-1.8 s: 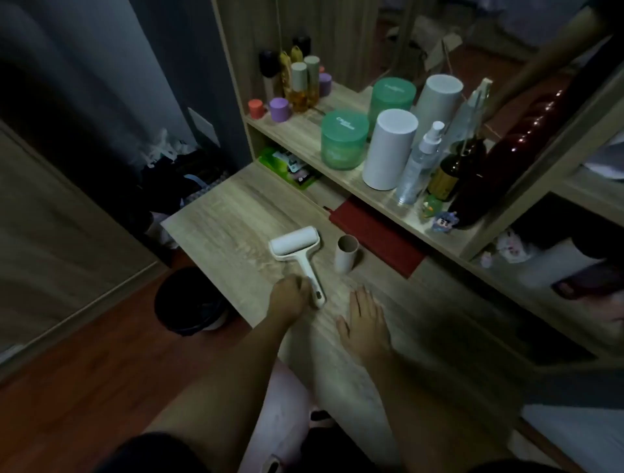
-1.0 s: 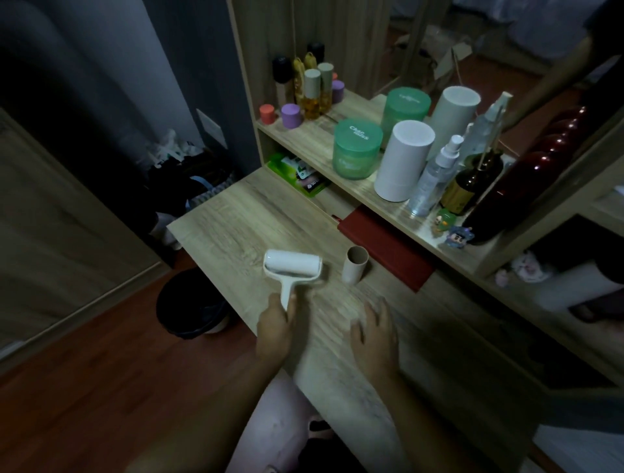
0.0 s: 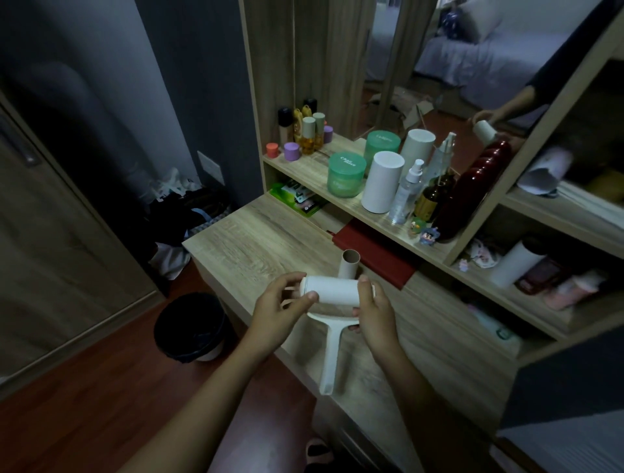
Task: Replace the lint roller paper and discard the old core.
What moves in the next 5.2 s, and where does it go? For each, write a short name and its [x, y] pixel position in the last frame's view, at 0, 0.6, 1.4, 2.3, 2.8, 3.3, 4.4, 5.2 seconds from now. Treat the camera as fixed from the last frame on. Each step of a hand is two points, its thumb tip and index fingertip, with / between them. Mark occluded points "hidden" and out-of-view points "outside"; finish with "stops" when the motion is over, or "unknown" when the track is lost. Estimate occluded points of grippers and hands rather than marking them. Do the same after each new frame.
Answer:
white lint roller handle: [334, 330] [341, 333] [348, 346] [377, 346] [384, 346] [388, 356] [386, 351] [386, 351]
white lint paper roll: [333, 291] [336, 285] [339, 295] [349, 307] [353, 313] [344, 311] [328, 316] [335, 317]
round white end cap: hidden hidden hidden [375, 299] [370, 305] [360, 303] [358, 306] [354, 309]
left hand: [316, 296]/[309, 276] [320, 294]/[304, 282] [320, 296]/[313, 268] [331, 311]/[328, 302] [334, 317]/[337, 320] [326, 315]/[328, 316] [311, 318]/[309, 314] [317, 319]/[314, 314]
right hand: [362, 279]/[353, 279] [368, 269]/[355, 272] [367, 281]/[357, 289] [381, 296]/[367, 287] [383, 299]/[374, 287] [379, 316]/[378, 322] [360, 303]/[359, 295] [357, 293]/[352, 302]

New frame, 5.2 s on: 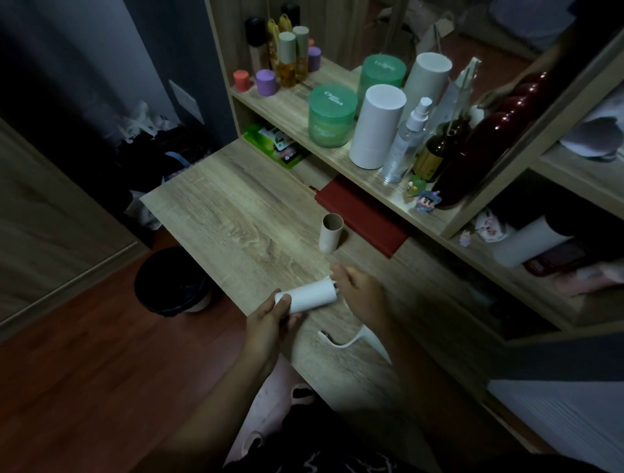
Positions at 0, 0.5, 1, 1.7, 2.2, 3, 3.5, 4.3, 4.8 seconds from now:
white lint paper roll: [308, 295] [333, 292] [351, 273] [308, 238] [161, 250] [197, 291] [195, 289] stops
left hand: [288, 297]/[286, 288] [305, 291]/[302, 283] [321, 301]/[313, 285] [263, 271]/[248, 258] [71, 253]/[68, 252] [141, 273]/[130, 276] [142, 281]/[138, 283] outside/[2, 171] outside
right hand: [335, 268]/[331, 276] [340, 283]/[347, 282] [360, 274]/[371, 271] [305, 240]/[315, 236] [117, 242]/[130, 239] [174, 278]/[182, 277] [164, 283]/[179, 274] [21, 164]/[44, 148] outside

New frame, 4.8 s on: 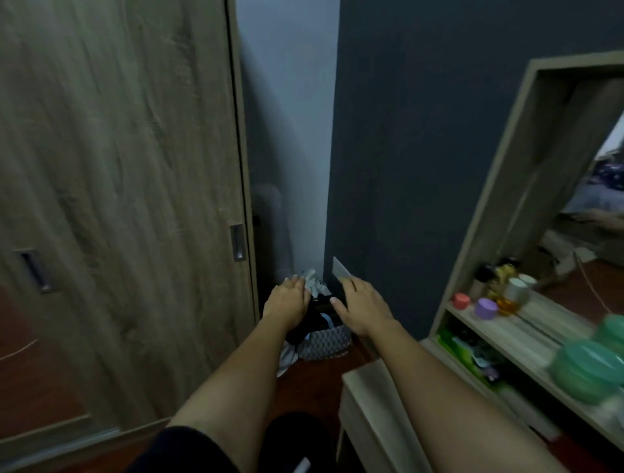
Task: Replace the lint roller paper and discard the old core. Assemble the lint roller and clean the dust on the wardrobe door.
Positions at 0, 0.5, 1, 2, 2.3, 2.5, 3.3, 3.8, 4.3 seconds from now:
white lint paper roll: outside outside outside outside outside outside [617, 196] [599, 267] [587, 371]
round white end cap: outside outside outside outside [607, 436] [581, 388] [552, 188] [524, 257] [539, 372]
left hand: [307, 287]/[301, 275] [464, 412]/[440, 384] outside outside [597, 423]/[614, 429] [578, 383]/[565, 364] [573, 188]/[559, 162] [545, 256]/[520, 233] [554, 374]/[543, 364]
right hand: [332, 294]/[342, 273] [531, 440]/[524, 404] outside outside outside outside outside/[616, 172] [620, 267]/[613, 237] outside/[610, 337]

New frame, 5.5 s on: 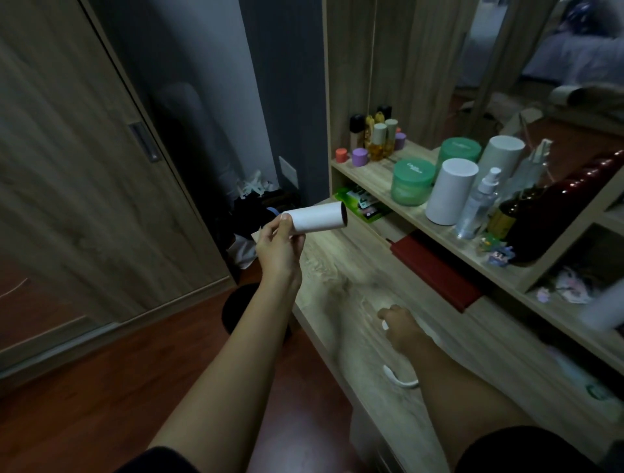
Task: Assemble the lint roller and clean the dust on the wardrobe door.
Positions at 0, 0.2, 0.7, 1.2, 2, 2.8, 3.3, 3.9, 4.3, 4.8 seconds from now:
white lint roller handle: [408, 383] [408, 383] [408, 383] [408, 383] [408, 383] [430, 376] [442, 317] [417, 297] [403, 289] [401, 276]
white lint paper roll: [315, 217] [321, 215] [339, 178] [346, 176] [383, 255] [398, 296] [389, 296] [376, 278] [370, 268] [374, 256]
round white end cap: [386, 325] [374, 252] [372, 169] [382, 166] [412, 265] [421, 301] [401, 323] hidden hidden hidden
round white end cap: [284, 222] [290, 218] [304, 182] [311, 183] [357, 244] [375, 287] [380, 271] [374, 254] [370, 247] [380, 235]
left hand: [287, 217]/[287, 215] [293, 213]/[292, 210] [308, 178]/[307, 174] [316, 178]/[316, 177] [380, 247]/[365, 243] [389, 288]/[389, 288] [386, 285]/[383, 272] [394, 277]/[377, 253] [387, 278]/[374, 250] [389, 267]/[367, 239]
right hand: [383, 319]/[378, 307] [372, 247]/[375, 236] [372, 173]/[374, 148] [380, 174]/[384, 147] [416, 275]/[412, 263] [430, 350]/[435, 366] [433, 283]/[429, 302] [412, 263]/[413, 283] [406, 252]/[406, 267] [406, 246]/[398, 256]

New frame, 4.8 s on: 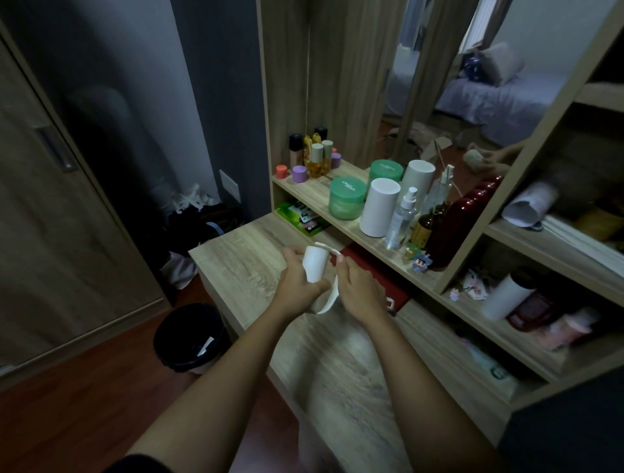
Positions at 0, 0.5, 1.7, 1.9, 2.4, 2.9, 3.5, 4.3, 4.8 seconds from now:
white lint roller handle: [335, 286] [338, 289] [368, 283] [364, 280] [290, 258] [71, 209] [32, 159] [49, 120] outside
white lint paper roll: [313, 268] [318, 266] [341, 257] [343, 251] [276, 241] [84, 199] [57, 159] [72, 125] outside
round white end cap: hidden hidden [319, 276] [298, 270] [253, 258] [63, 217] [38, 172] [56, 136] outside
wooden sliding wardrobe door: [59, 229] [59, 229] [59, 229] [59, 229] [59, 229] [59, 229] [59, 229] [59, 229] outside
left hand: [327, 278]/[307, 252] [328, 277]/[317, 250] [304, 261]/[295, 243] [336, 288]/[336, 254] [259, 258]/[246, 234] [46, 208]/[38, 192] [29, 209]/[22, 199] [41, 172]/[43, 169] outside
right hand: [341, 258]/[335, 267] [340, 265]/[334, 279] [379, 271]/[365, 298] [375, 268]/[361, 292] [298, 253]/[287, 264] [97, 222]/[109, 218] [64, 177]/[78, 178] [76, 141]/[87, 142] outside/[14, 141]

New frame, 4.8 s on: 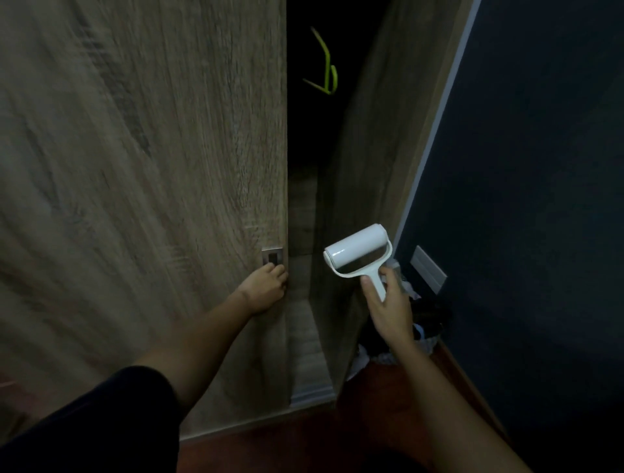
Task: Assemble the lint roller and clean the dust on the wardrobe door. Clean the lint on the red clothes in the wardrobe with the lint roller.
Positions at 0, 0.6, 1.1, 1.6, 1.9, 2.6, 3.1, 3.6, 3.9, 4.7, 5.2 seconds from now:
white lint roller handle: [372, 272] [265, 287] [232, 279] [297, 261] [271, 232] [96, 138] [97, 197] [113, 146] [143, 176] [154, 177] [164, 209]
white lint paper roll: [356, 246] [247, 260] [215, 251] [287, 231] [262, 205] [53, 105] [52, 172] [71, 118] [109, 157] [119, 160] [137, 195]
round white end cap: [329, 257] [219, 275] [186, 264] [258, 238] [233, 212] [18, 116] [17, 198] [38, 130] [83, 167] [97, 172] [117, 208]
wooden sliding wardrobe door: [151, 200] outside outside stops
red polo shirt: hidden [198, 174] [198, 174] [194, 165] [177, 176] [157, 170] [121, 160] [127, 166] [137, 165] [136, 158] [132, 150]
left hand: [275, 289]/[275, 286] [125, 319]/[119, 319] [120, 304]/[113, 299] [204, 194]/[202, 198] [143, 188]/[147, 194] outside outside outside outside outside outside
right hand: [360, 278]/[365, 273] [253, 294]/[263, 291] [223, 286]/[233, 283] [288, 264]/[296, 264] [263, 236]/[270, 237] [89, 156]/[96, 166] [86, 209]/[99, 210] [112, 172]/[119, 181] [138, 181]/[142, 195] [150, 182]/[150, 192] [160, 209]/[164, 217]

